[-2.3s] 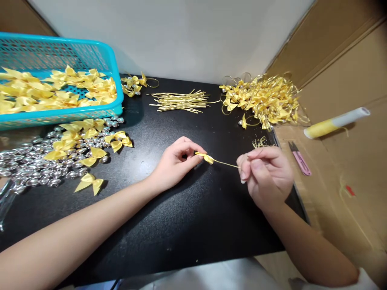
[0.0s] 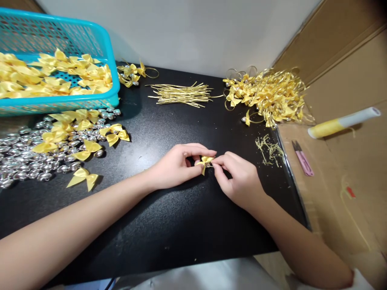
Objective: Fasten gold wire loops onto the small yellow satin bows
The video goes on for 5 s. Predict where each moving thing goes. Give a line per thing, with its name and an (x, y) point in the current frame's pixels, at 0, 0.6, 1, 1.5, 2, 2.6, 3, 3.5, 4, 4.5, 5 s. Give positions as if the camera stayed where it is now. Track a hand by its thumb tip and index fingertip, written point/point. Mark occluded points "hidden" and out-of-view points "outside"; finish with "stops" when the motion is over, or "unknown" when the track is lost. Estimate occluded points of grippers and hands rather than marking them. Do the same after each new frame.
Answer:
small yellow satin bow with silver bell: (205, 164) (205, 165) (205, 166) (205, 166) (202, 168) (201, 164) (203, 164) (204, 157) (208, 164) (210, 169) (213, 166)
thin gold tie wire: (211, 166) (211, 169) (211, 170) (211, 170) hidden hidden hidden hidden (208, 175) (205, 160) (208, 171)
left hand: (207, 167)/(217, 159) (206, 169)/(218, 162) (205, 169)/(218, 163) (203, 169)/(218, 164) (202, 168)/(219, 166) (199, 168)/(196, 167) (197, 167)/(200, 163) (198, 161)/(196, 156) (200, 167)/(201, 164) (202, 172)/(204, 174) (205, 170)/(209, 173)
right hand: (218, 163)/(213, 170) (218, 166)/(213, 173) (217, 166)/(212, 171) (213, 166)/(211, 172) (210, 169)/(208, 177) (208, 166)/(208, 176) (208, 168)/(207, 174) (212, 178)/(202, 167) (204, 187)/(208, 167) (207, 175)/(211, 179) (209, 163)/(207, 165)

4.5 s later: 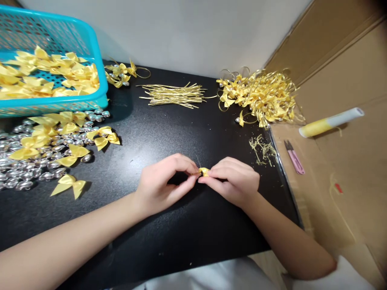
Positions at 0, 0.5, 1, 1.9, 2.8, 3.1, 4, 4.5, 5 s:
small yellow satin bow with silver bell: (204, 172) (207, 168) (210, 165) (208, 168) (203, 166) (199, 159) (205, 165) (205, 170) (204, 182)
thin gold tie wire: (199, 164) (203, 174) (210, 168) (226, 157) (223, 151) (218, 151) (222, 155) (220, 157) (213, 170)
left hand: (196, 175)/(197, 177) (199, 173)/(203, 176) (200, 168)/(200, 173) (204, 168)/(211, 165) (201, 164)/(197, 166) (200, 153)/(199, 156) (208, 164)/(210, 150) (207, 179)/(208, 175) (203, 201)/(200, 193)
right hand: (201, 178)/(205, 182) (203, 165)/(201, 168) (210, 155)/(210, 156) (245, 134)/(248, 136) (239, 134)/(243, 136) (237, 136)/(241, 137) (240, 133)/(245, 134) (236, 136)/(239, 135) (220, 145)/(222, 142)

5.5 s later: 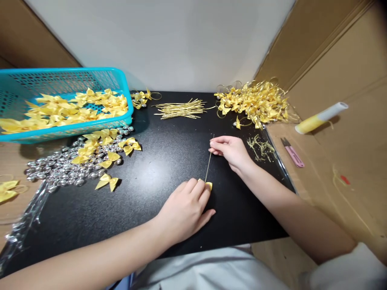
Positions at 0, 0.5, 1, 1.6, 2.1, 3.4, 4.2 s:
thin gold tie wire: (208, 165) (203, 166) (206, 164) (201, 160) stops
left hand: (212, 209)/(208, 192) (207, 201)/(207, 191) (208, 194)/(209, 191) (207, 194)/(210, 189) (209, 199)/(212, 189) (188, 148)/(180, 156) (195, 142)/(193, 150)
right hand: (209, 143)/(211, 143) (202, 148)/(200, 148) (199, 148)/(202, 148) (199, 144)/(209, 141) (194, 119)/(195, 118) (209, 150)/(212, 151) (205, 154)/(207, 164)

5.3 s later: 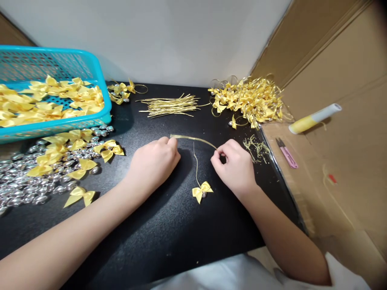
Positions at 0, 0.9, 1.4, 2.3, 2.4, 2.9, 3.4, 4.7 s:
gold wire strand for loop: (195, 139) (198, 144) (201, 150) (200, 153) (201, 153) (205, 165) (199, 171) (201, 170)
left hand: (175, 151)/(171, 155) (187, 148)/(183, 155) (200, 149)/(199, 153) (200, 148)/(199, 156) (200, 149)/(200, 158) (203, 161)/(203, 163) (199, 159)/(198, 164) (196, 160)/(197, 165)
right hand: (218, 153)/(217, 160) (214, 155)/(213, 162) (207, 156)/(203, 157) (207, 156)/(203, 155) (206, 156)/(202, 154) (205, 157)/(205, 162) (205, 162)/(207, 157) (207, 160)/(208, 163)

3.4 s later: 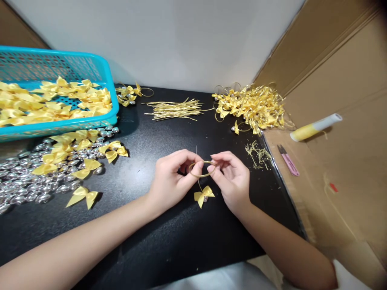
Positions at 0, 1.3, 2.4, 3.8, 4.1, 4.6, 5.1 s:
small yellow satin bow with silver bell: (203, 195) (203, 195) (203, 195) (204, 180) (206, 180) (205, 171) (203, 169)
thin gold tie wire: (198, 181) (198, 181) (198, 181) (196, 159) stops
gold wire strand for loop: (202, 176) (205, 174) (205, 175) (209, 192) (212, 189) (210, 186) (207, 180)
left hand: (202, 164)/(201, 168) (200, 164)/(200, 169) (198, 167)/(199, 172) (203, 179)/(199, 180) (206, 178)/(201, 190) (206, 173)/(204, 178) (208, 176)/(205, 175)
right hand: (209, 167)/(211, 161) (211, 164)/(211, 167) (208, 164)/(206, 171) (210, 176)/(210, 182) (211, 173)/(210, 177) (213, 170)/(211, 175) (211, 169)/(210, 174)

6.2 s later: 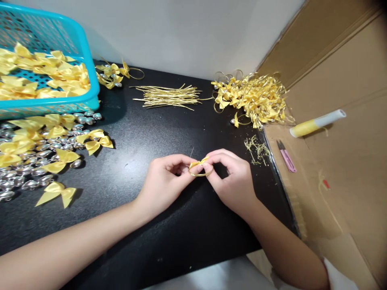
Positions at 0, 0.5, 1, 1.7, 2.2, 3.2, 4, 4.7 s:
small yellow satin bow with silver bell: (198, 163) (198, 162) (198, 166) (196, 159) (196, 160) (196, 161) (192, 153) (187, 148)
thin gold tie wire: (192, 152) (192, 153) (192, 153) (192, 151) (192, 151) hidden (199, 160) (190, 162)
gold wire strand for loop: (201, 175) (193, 166) (198, 168) (196, 162) (196, 162) (196, 162) (191, 161) (186, 151)
left hand: (205, 170)/(202, 169) (199, 167)/(197, 169) (198, 171)/(200, 174) (196, 164)/(197, 166) (196, 164)/(197, 166) (191, 165)/(196, 168) (193, 156)/(192, 157) (189, 151)/(187, 151)
right hand: (207, 163)/(206, 171) (199, 170)/(198, 169) (206, 164)/(205, 173) (203, 167)/(203, 165) (204, 164)/(203, 173) (203, 161)/(201, 161) (204, 162)/(207, 172) (189, 184)/(194, 188)

